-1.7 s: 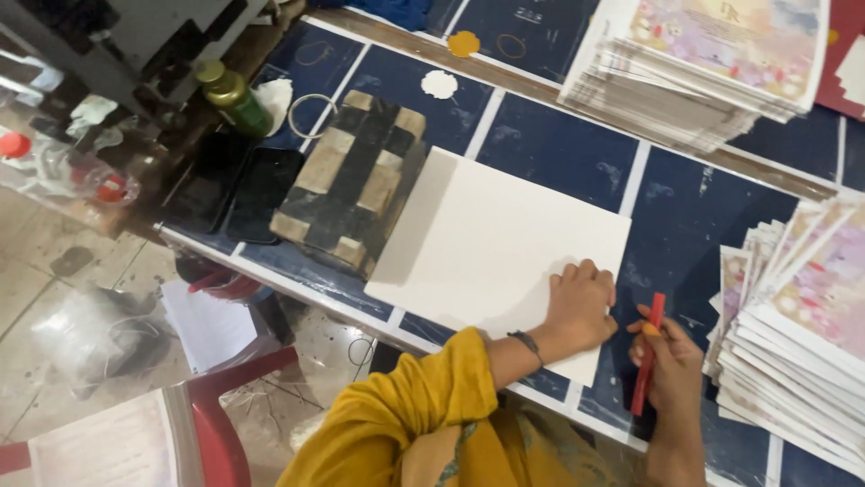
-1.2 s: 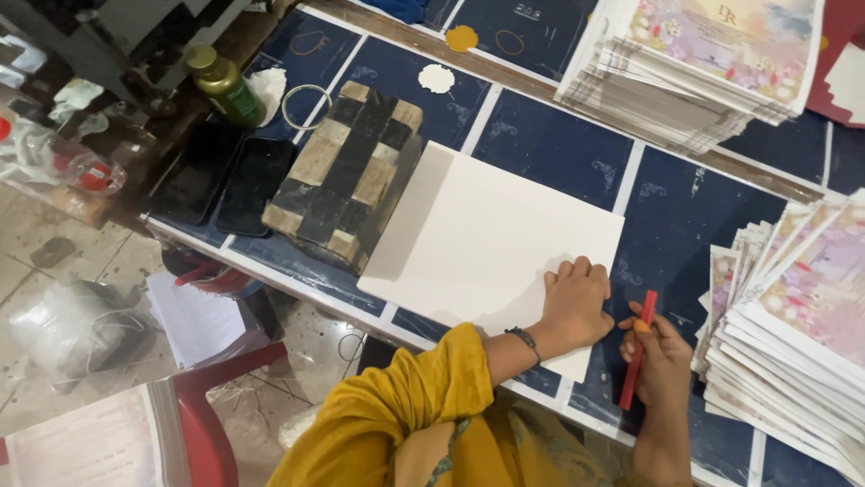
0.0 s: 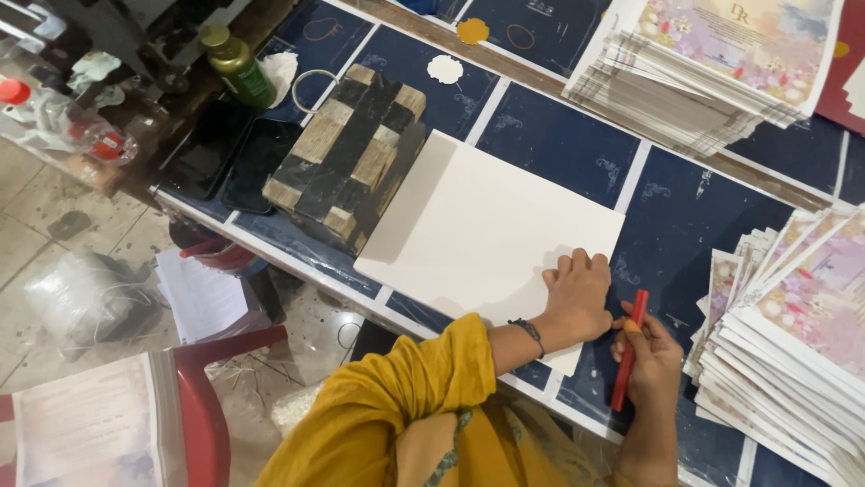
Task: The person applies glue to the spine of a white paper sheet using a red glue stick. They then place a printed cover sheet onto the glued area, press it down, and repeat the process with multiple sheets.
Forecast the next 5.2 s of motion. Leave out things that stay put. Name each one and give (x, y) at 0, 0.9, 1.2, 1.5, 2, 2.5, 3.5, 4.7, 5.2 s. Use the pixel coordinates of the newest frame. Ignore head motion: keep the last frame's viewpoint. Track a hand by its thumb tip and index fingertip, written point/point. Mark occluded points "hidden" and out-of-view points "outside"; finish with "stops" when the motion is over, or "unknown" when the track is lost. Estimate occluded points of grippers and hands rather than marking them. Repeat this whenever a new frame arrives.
red stick-shaped tool: (629, 350) (637, 349) (643, 342) (557, 278) (469, 252) (498, 274) (529, 194) (581, 324) (653, 325)
floral printed sheet with white back: (492, 250) (492, 250) (491, 246) (496, 239) (447, 219) (453, 222) (451, 230) (452, 206) (635, 216)
left hand: (604, 317)/(603, 283) (622, 319)/(605, 314) (600, 303)/(609, 298) (477, 242)/(504, 226) (437, 230)/(451, 205) (463, 213)/(465, 196) (466, 237)/(479, 202) (467, 291)/(492, 290) (697, 279)/(676, 282)
right hand: (628, 322)/(624, 304) (635, 322)/(630, 305) (640, 315)/(638, 300) (533, 279)/(547, 261) (448, 256)/(459, 223) (453, 261)/(468, 229) (527, 190)/(512, 168) (564, 330)/(568, 309) (591, 313)/(664, 293)

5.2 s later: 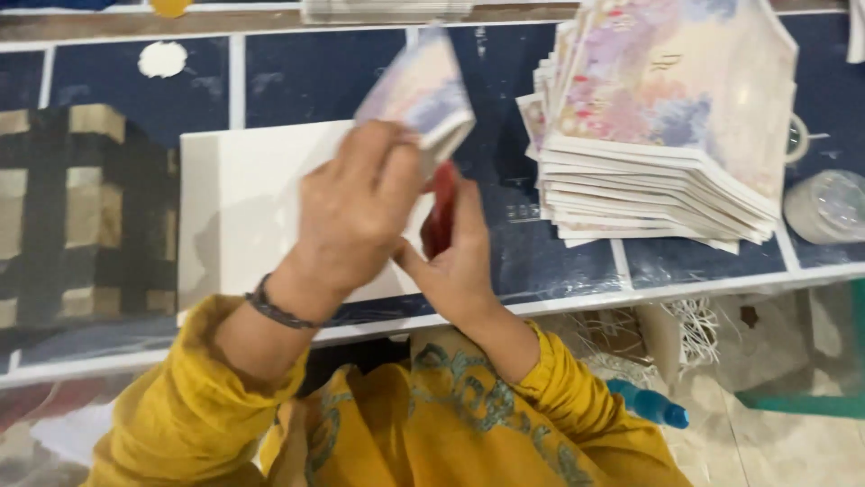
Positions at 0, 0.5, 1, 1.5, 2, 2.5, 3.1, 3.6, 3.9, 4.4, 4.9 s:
red stick-shaped tool: (439, 210) (826, 136) (791, 182) (520, 196) (290, 221) (302, 229) (349, 286) (316, 159) (362, 317) (357, 249) (845, 147)
floral printed sheet with white back: (416, 108) (763, 58) (662, 80) (662, 80) (662, 80) (662, 80) (662, 80) (662, 80) (662, 80) (662, 80) hidden
floral printed sheet with white back: (277, 210) (277, 210) (277, 210) (258, 229) (211, 220) (225, 223) (240, 219) (266, 216) (257, 216) (268, 155) (706, 47)
left hand: (419, 149)/(410, 163) (675, 153)/(689, 150) (433, 214)/(416, 201) (419, 211)/(401, 192) (216, 225)/(210, 193) (234, 213)/(235, 186) (262, 219)/(259, 178) (263, 224)/(259, 184) (296, 302)/(291, 218) (293, 231)/(287, 240) (739, 178)/(780, 178)
right hand: (380, 234)/(431, 174) (817, 132)/(824, 94) (728, 180)/(767, 127) (489, 203)/(482, 161) (265, 233)/(268, 186) (263, 242)/(259, 197) (335, 276)/(305, 276) (309, 167)/(283, 154) (345, 309)/(316, 295) (321, 290)/(346, 211) (833, 96)/(845, 86)

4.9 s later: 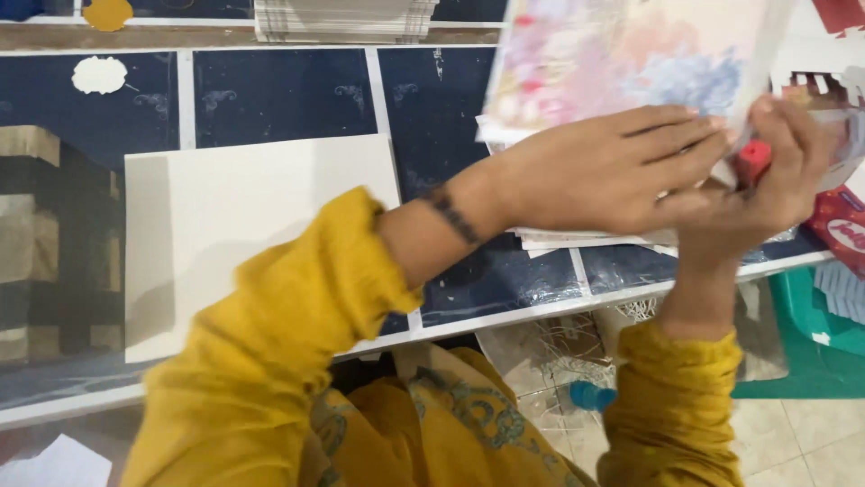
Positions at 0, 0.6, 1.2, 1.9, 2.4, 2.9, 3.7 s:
red stick-shaped tool: (752, 162) (688, 168) (400, 207) (255, 255) (280, 238) (310, 263) (306, 330)
floral printed sheet with white back: (635, 74) (590, 104) stops
floral printed sheet with white back: (250, 230) (250, 230) (190, 258) (118, 260) (120, 256) (138, 244) (136, 250)
left hand: (671, 190)/(703, 189) (403, 231)/(383, 218) (323, 229)/(315, 198) (175, 251)/(169, 217) (192, 238)/(184, 209) (226, 240)/(216, 200) (242, 273)/(222, 212)
right hand: (739, 119)/(747, 111) (652, 182)/(671, 128) (376, 219)/(361, 186) (212, 272)/(202, 225) (248, 248)/(231, 217) (305, 265)/(254, 257) (311, 323)/(230, 332)

